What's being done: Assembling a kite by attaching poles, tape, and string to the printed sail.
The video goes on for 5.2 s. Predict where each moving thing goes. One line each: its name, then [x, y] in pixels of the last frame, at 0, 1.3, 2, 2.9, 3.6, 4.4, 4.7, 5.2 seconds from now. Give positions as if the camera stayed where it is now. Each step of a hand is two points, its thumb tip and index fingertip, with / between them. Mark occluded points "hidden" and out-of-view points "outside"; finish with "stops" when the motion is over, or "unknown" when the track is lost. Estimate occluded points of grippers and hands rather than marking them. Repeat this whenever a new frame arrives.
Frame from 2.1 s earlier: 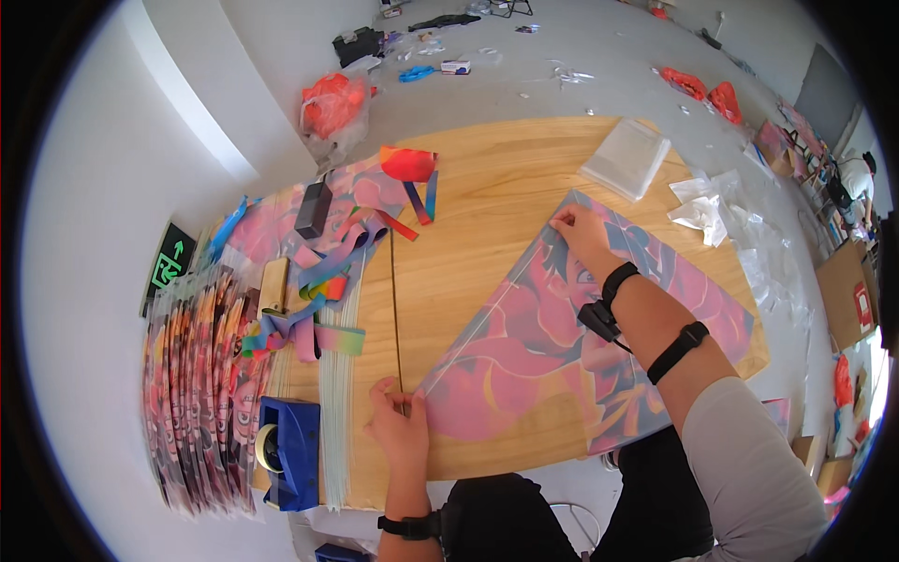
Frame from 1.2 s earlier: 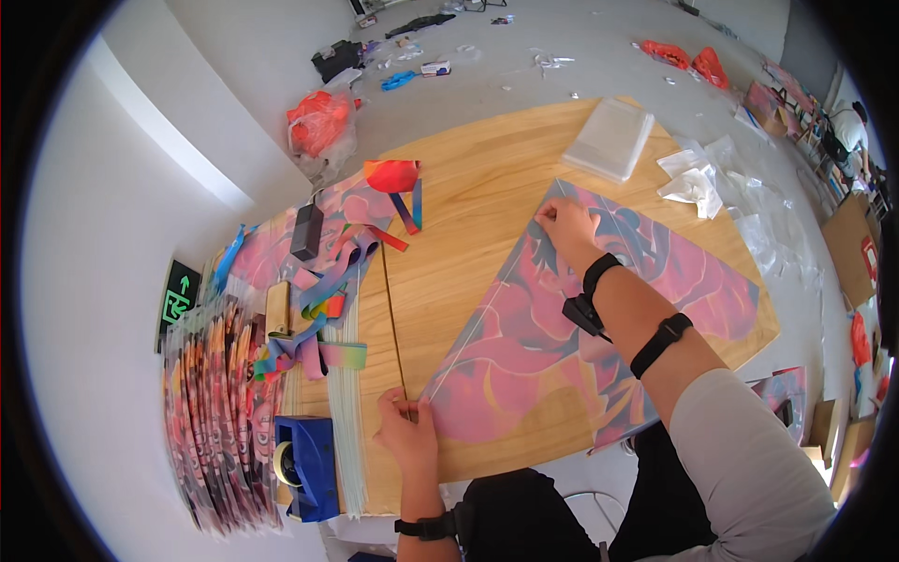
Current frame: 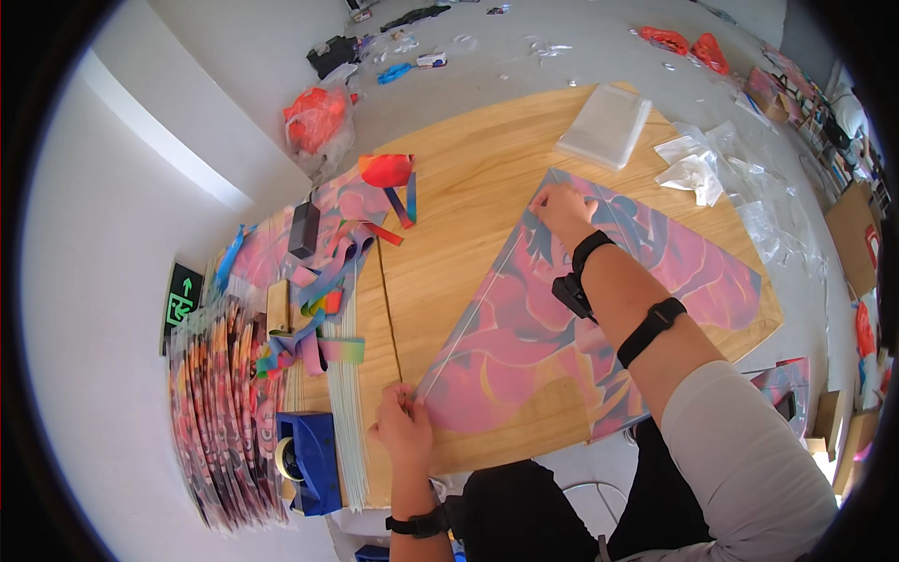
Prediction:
thin white kite pole: [478, 302] [494, 280] stops
left hand: [419, 401]/[409, 392] [453, 419]/[437, 377] [456, 414]/[440, 369] [453, 416]/[439, 373] [452, 420]/[438, 373] [452, 419]/[434, 374] [411, 409]/[393, 384] [427, 421]/[412, 398]
right hand: [538, 209]/[541, 209] [554, 192]/[547, 189] [485, 366]/[459, 330] [514, 297]/[500, 264] [535, 249]/[523, 218] [575, 239]/[566, 207] [604, 404]/[582, 383] [689, 454]/[680, 445]

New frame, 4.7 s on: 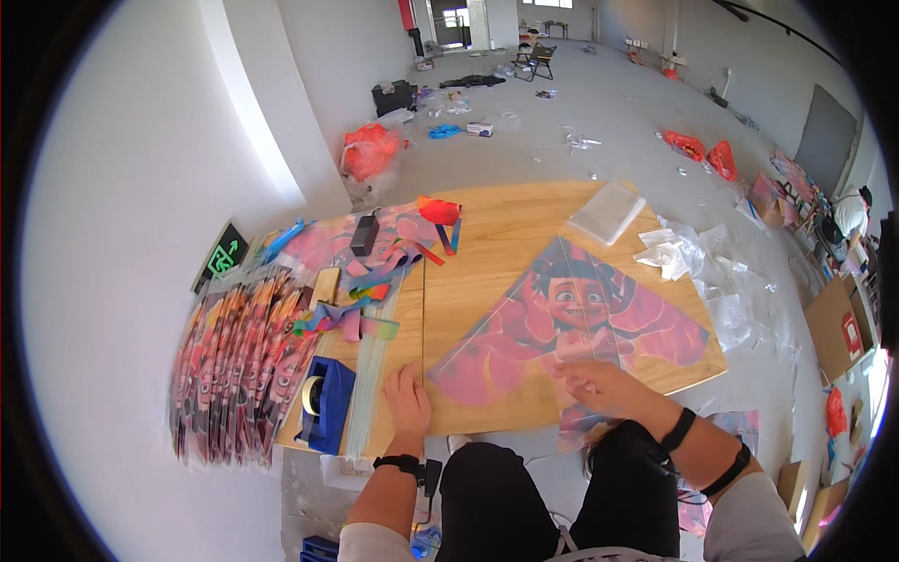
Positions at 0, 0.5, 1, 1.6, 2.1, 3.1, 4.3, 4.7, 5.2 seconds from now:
strip of clear tape: hidden hidden hidden hidden [300, 447] [382, 501] [555, 498] [567, 491] [549, 434]
left hand: [421, 387]/[413, 363] [432, 399]/[426, 376] [283, 425]/[278, 414] [299, 398]/[303, 408] [307, 450]/[306, 458] [381, 513]/[374, 492] [546, 498]/[535, 485] [559, 497]/[554, 493] [541, 439]/[533, 434]
right hand: [573, 389]/[559, 373] [639, 455]/[631, 447] [644, 451]/[639, 446] [641, 454]/[636, 450] [639, 451]/[635, 449] [609, 470]/[607, 458] [571, 511]/[571, 501] [569, 507]/[564, 487] [554, 446]/[552, 439]

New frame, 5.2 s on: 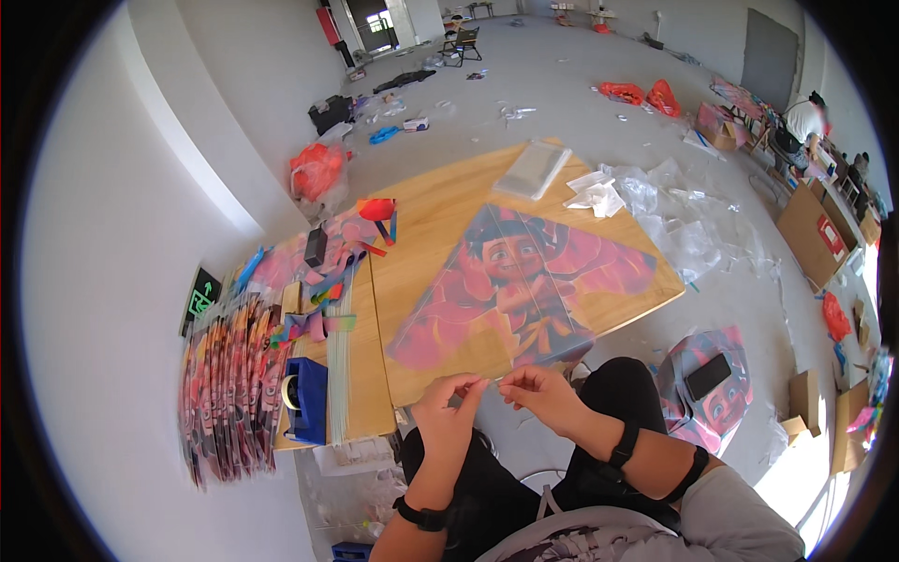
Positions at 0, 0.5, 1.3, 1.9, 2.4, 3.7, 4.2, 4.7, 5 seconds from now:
strip of clear tape: [493, 381] [460, 310] [453, 280] [453, 282] [450, 278] stops
left hand: [482, 385]/[474, 381] [446, 313]/[441, 311] [443, 281]/[434, 283] [443, 280]/[435, 285] [432, 282]/[424, 274] [442, 281]/[434, 277] [439, 281]/[434, 280] [437, 281]/[433, 283] [424, 277]/[427, 280]
right hand: [503, 392]/[502, 386] [472, 324]/[476, 311] [458, 284]/[469, 276] [456, 284]/[470, 274] [446, 280]/[469, 278] [463, 300]/[468, 290] stops

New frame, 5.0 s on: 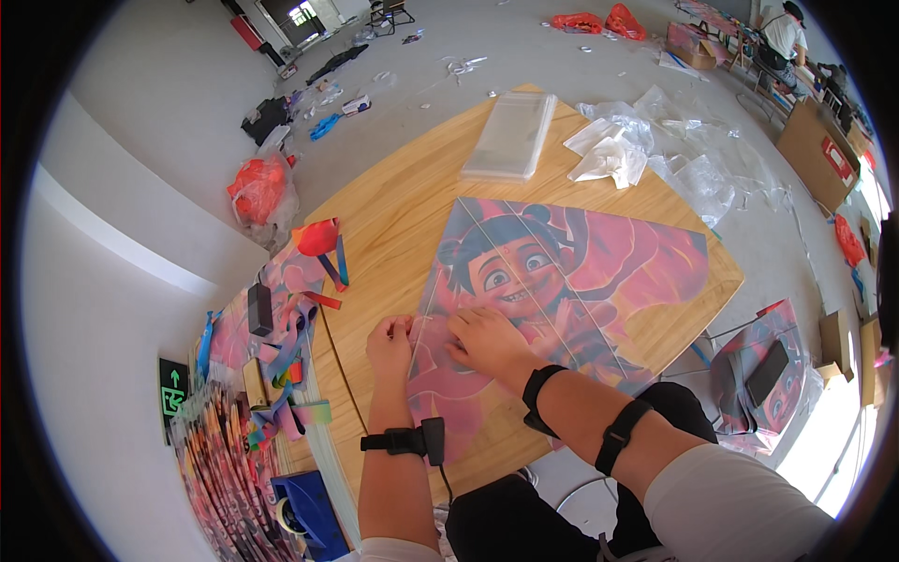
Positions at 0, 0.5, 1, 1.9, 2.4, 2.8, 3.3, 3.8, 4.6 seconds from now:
strip of clear tape: hidden hidden hidden hidden hidden hidden [314, 535] [315, 526] outside
left hand: [400, 319]/[404, 319] [407, 316]/[408, 319] [416, 317]/[413, 320] [350, 524]/[347, 527] [308, 543]/[304, 542] [297, 494]/[310, 491] [304, 535]/[316, 535] [323, 530]/[321, 529] outside
right hand: [453, 347]/[458, 333] [453, 345]/[459, 332] [455, 344]/[461, 333] [482, 369]/[480, 359] [655, 460]/[650, 459] [675, 471]/[672, 471] [676, 476]/[673, 478] [660, 487]/[659, 486] outside

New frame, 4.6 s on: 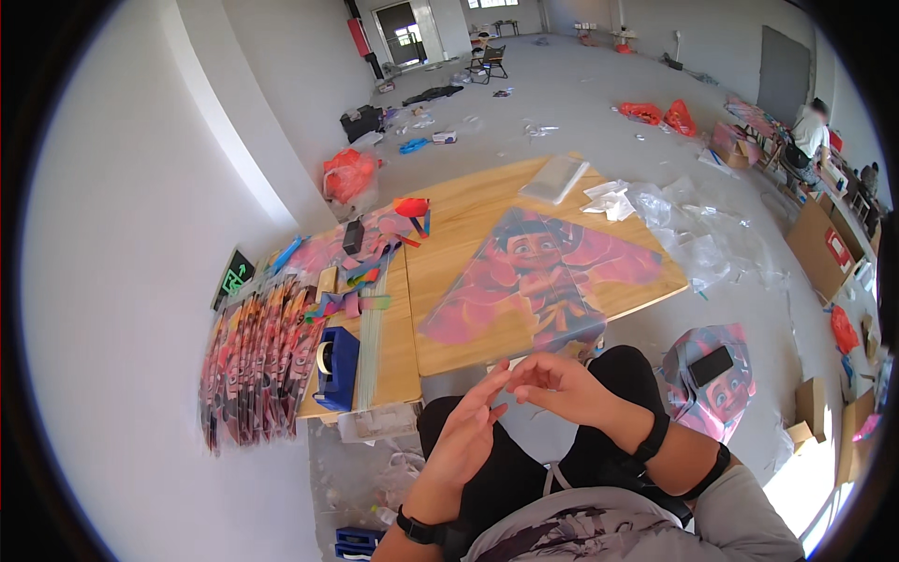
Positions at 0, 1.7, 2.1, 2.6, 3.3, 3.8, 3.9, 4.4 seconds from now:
strip of clear tape: [506, 377] [491, 306] [479, 267] [481, 271] [480, 271] [480, 269] [483, 269] hidden
left hand: [482, 414]/[501, 376] [482, 307]/[476, 305] [470, 263]/[464, 266] [474, 267]/[469, 270] [475, 267]/[469, 269] [467, 268]/[467, 259] [474, 276]/[478, 264] [465, 276]/[473, 264]
right hand: [521, 396]/[517, 383] [503, 318]/[510, 322] [486, 269]/[493, 278] [489, 271]/[495, 279] [489, 272]/[496, 280] [490, 273]/[499, 277] [490, 273]/[499, 277] [508, 293]/[510, 295]

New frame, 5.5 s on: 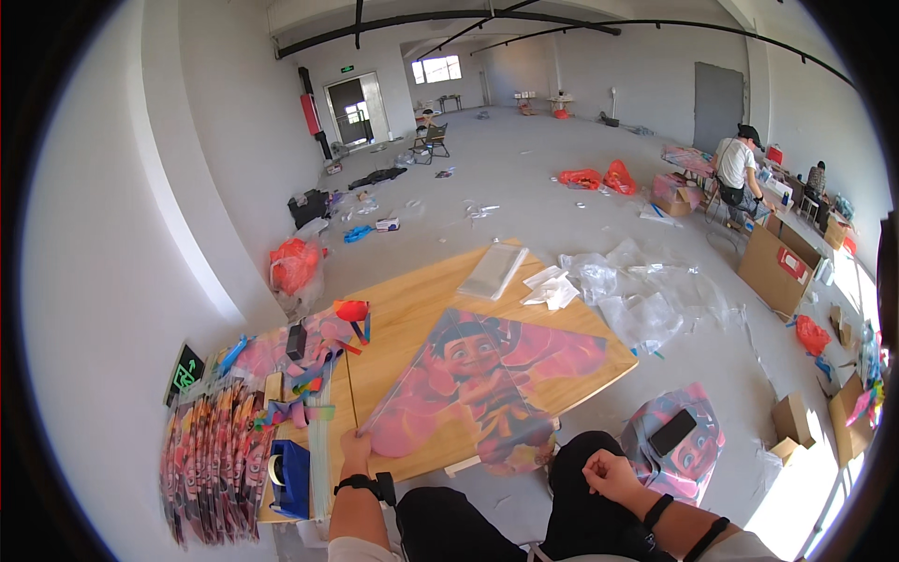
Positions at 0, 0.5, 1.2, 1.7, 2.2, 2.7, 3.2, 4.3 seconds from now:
pink printed kite sail: [480, 370] [456, 389] stops
thin white kite pole: [403, 374] [381, 394] stops
left hand: [372, 431]/[365, 432] [346, 448]/[346, 445] [342, 455]/[344, 455] [343, 457]/[347, 459] [340, 460]/[328, 453] [334, 480]/[328, 471] [388, 495]/[378, 473] [319, 505]/[316, 504]
right hand: [585, 473]/[589, 472] [591, 467]/[595, 465] [592, 466]/[597, 464] [593, 466]/[598, 463] [590, 467]/[595, 465] [591, 464]/[593, 464] [602, 451]/[597, 467] [598, 454]/[595, 468]

